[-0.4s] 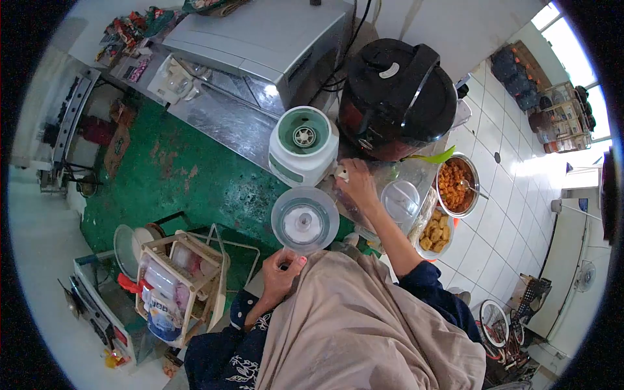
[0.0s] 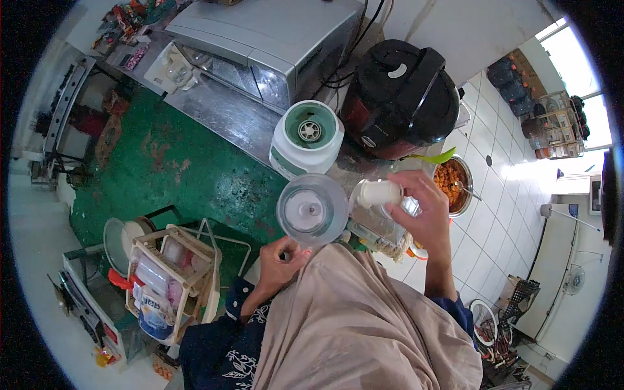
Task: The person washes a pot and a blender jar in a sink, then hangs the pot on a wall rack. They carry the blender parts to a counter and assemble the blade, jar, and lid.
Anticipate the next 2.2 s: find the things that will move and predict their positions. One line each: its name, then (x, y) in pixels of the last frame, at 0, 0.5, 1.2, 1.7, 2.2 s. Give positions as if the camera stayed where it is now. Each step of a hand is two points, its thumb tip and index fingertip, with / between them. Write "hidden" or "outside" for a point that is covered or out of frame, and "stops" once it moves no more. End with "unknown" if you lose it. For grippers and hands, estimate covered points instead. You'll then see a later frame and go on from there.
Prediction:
clear plastic blender jar: (312, 210) (325, 213) (318, 214) (316, 216) (288, 226)
cream chopper blade assembly: (378, 193) (328, 220) (312, 217) (316, 216) (289, 226)
left hand: (308, 252)/(296, 254) (318, 260)/(301, 258) (311, 258)/(294, 257) (297, 258)/(286, 253) (253, 268)/(256, 245)
right hand: (387, 206)/(388, 178) (349, 238)/(331, 219) (324, 235)/(315, 210) (378, 189)/(381, 174) (426, 210)/(427, 201)

